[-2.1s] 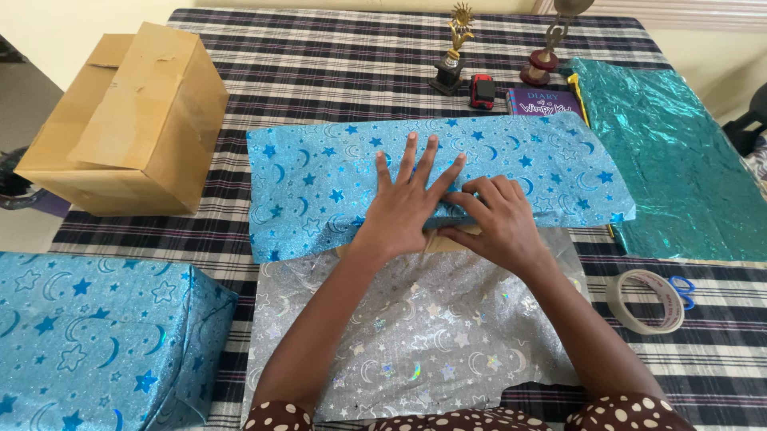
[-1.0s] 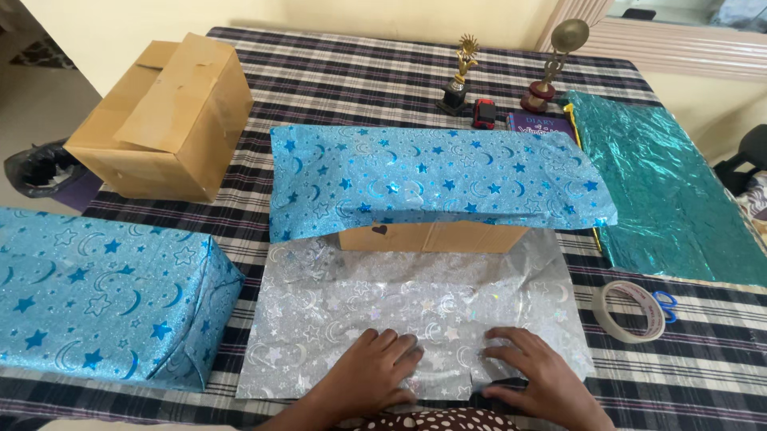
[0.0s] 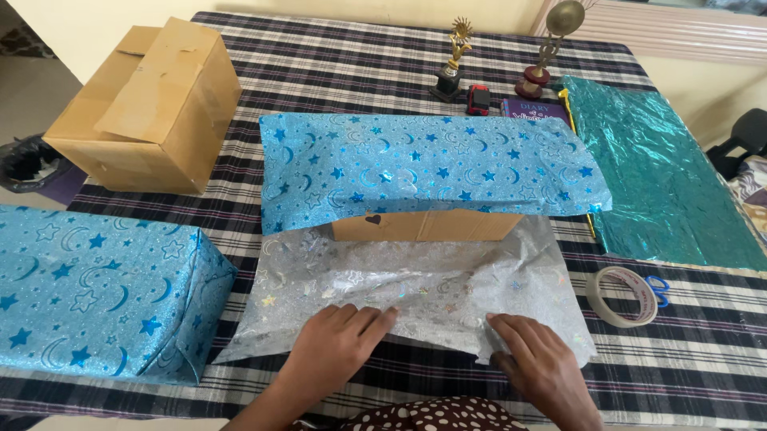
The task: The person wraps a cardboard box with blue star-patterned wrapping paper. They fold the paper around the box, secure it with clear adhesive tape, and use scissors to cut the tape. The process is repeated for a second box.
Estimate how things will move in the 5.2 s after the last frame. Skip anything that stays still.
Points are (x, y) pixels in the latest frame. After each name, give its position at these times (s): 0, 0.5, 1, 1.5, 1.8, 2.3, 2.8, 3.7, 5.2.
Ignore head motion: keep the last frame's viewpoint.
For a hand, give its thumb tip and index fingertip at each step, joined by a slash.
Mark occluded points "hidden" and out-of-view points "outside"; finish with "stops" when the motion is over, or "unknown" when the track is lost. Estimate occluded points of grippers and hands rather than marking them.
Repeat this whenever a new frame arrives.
blue star-patterned wrapping paper: (425, 201) (428, 185) (414, 180) (425, 168) (422, 172) (426, 172) (432, 176) (428, 174) (423, 170)
left hand: (367, 333)/(389, 307) (323, 272)/(338, 256) (326, 175)/(323, 146) (319, 154)/(323, 121) (398, 154)/(394, 98) (413, 177)/(419, 108) (410, 179)/(419, 109) (409, 179)/(417, 111) (411, 157)/(409, 103)
right hand: (493, 353)/(494, 321) (558, 276)/(545, 269) (537, 183)/(536, 170) (516, 165)/(514, 157) (508, 165)/(509, 144) (500, 217)/(510, 211) (554, 247)/(596, 213) (584, 205)/(622, 178) (477, 235)/(461, 235)

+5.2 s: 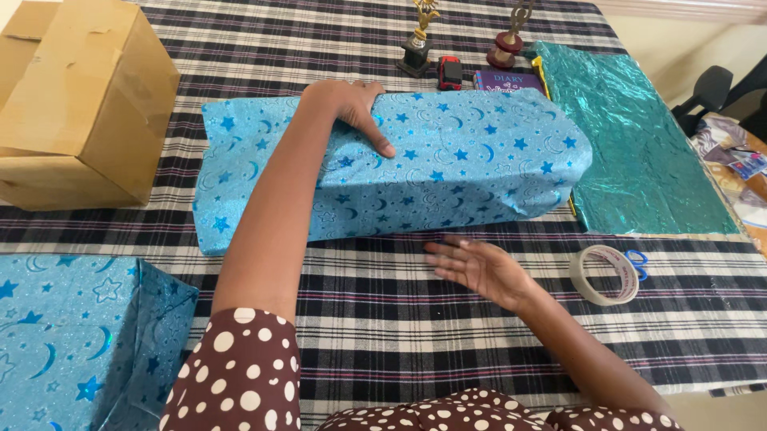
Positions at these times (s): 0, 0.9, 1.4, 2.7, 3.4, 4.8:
blue star-patterned wrapping paper: (398, 168) (423, 246) (429, 254) (410, 246) (411, 245) (422, 243)
left hand: (383, 157)/(376, 91) (402, 253)/(390, 181) (403, 266)/(412, 171) (398, 236)/(395, 212) (399, 233)/(399, 213) (401, 220)/(400, 222)
right hand: (463, 240)/(444, 236) (485, 310)/(467, 309) (471, 329)/(442, 330) (466, 253)/(468, 229) (462, 231)/(461, 209) (445, 272)/(449, 264)

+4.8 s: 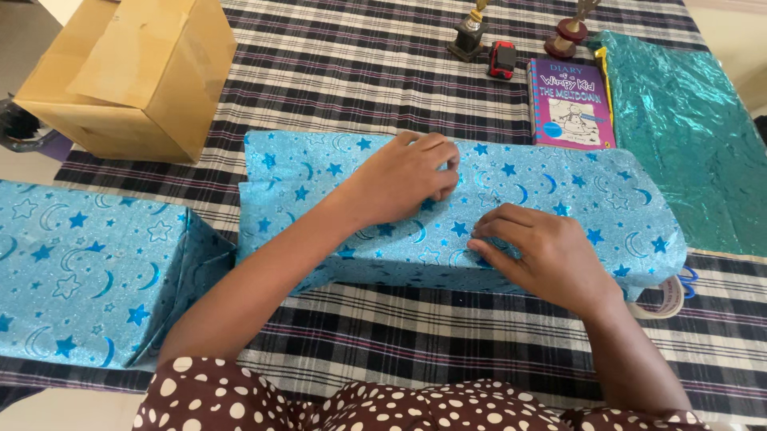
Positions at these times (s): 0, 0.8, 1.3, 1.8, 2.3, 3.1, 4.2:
blue star-patterned wrapping paper: (455, 218) (447, 215) (450, 218) (456, 228) (481, 208) (497, 184) (485, 182)
roll of clear tape: (656, 299) (656, 299) (656, 299) (656, 299) (656, 299) (656, 299) (646, 282)
left hand: (438, 194)/(436, 196) (444, 173)/(443, 178) (474, 208)/(472, 212) (484, 200)/(480, 198) (496, 229)/(484, 191) (505, 230)/(500, 183) (478, 217)/(481, 169)
right hand: (476, 247)/(481, 240) (478, 241)/(481, 237) (480, 224)/(487, 204) (488, 208)/(493, 198) outside outside (647, 251)/(639, 234)

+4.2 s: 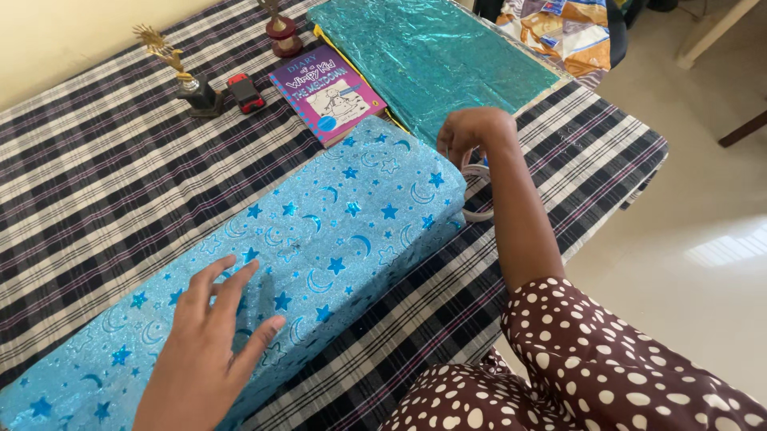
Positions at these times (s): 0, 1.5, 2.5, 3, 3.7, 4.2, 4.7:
blue star-patterned wrapping paper: (270, 269) (220, 407) (212, 429) stops
roll of clear tape: (477, 192) (255, 288) (275, 303) (265, 299) (266, 299) (273, 301) (269, 295)
left hand: (283, 316)/(254, 264) (246, 323)/(197, 275) (237, 340)/(243, 315) (231, 331)/(238, 322) (219, 327)/(234, 314) (231, 327)/(240, 310) (222, 325)/(233, 303)
right hand: (457, 175)/(444, 162) (294, 318)/(292, 289) (320, 287)/(304, 300) (324, 274)/(302, 291) (313, 278)/(302, 289) (298, 301)/(307, 293) (283, 260)/(296, 286)

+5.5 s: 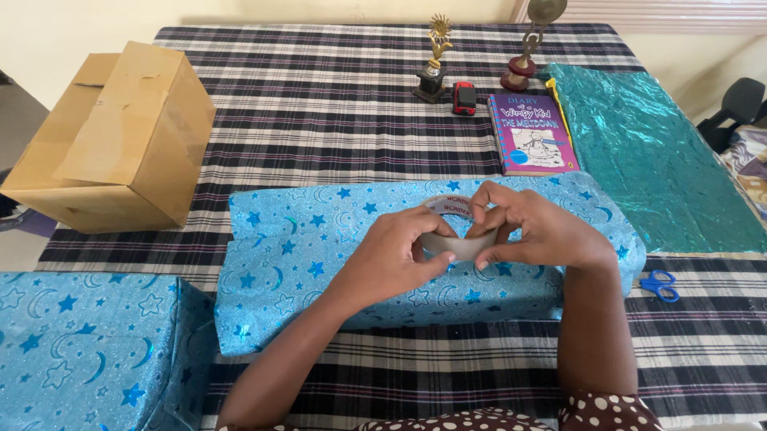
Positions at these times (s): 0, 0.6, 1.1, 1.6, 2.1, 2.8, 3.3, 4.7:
left hand: (451, 261)/(448, 244) (441, 259)/(437, 245) (456, 261)/(451, 251) (444, 266)/(439, 253) (445, 268)/(441, 255) (458, 268)/(446, 252) (444, 248)/(463, 223) (436, 231)/(422, 215)
right hand: (479, 262)/(478, 224) (474, 259)/(476, 232) (483, 259)/(485, 232) (475, 261)/(475, 233) (476, 265)/(476, 237) (477, 263)/(483, 237) (481, 253)/(486, 225) (460, 258)/(482, 223)

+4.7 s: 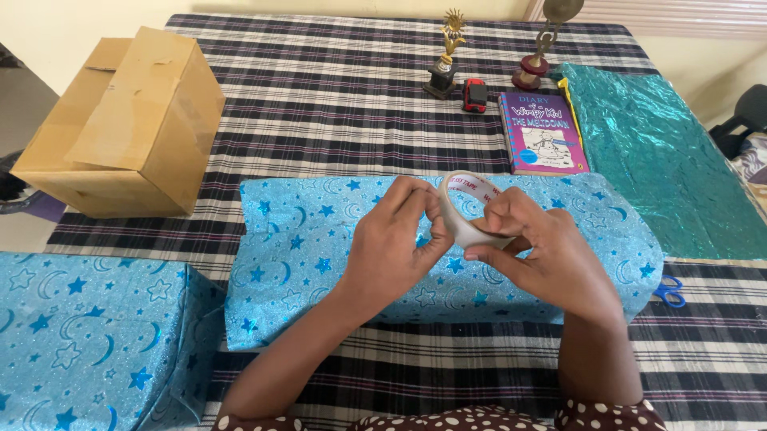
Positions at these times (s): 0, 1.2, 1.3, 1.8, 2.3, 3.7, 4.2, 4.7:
roll of clear tape: (476, 212) (456, 219) (457, 217) (455, 227) (452, 228) (472, 197) (475, 199) (468, 203)
left hand: (446, 226)/(432, 210) (438, 260)/(438, 241) (437, 258)/(438, 239) (449, 253)/(448, 235) (432, 247)/(441, 235) (441, 214)/(434, 200) (440, 213)/(430, 205) (438, 215)/(428, 205)
right hand: (469, 254)/(493, 220) (465, 261)/(465, 215) (464, 264)/(466, 217) (464, 263)/(471, 221) (460, 263)/(463, 219) (464, 241)/(490, 200) (456, 239)/(482, 214) (451, 243)/(481, 230)

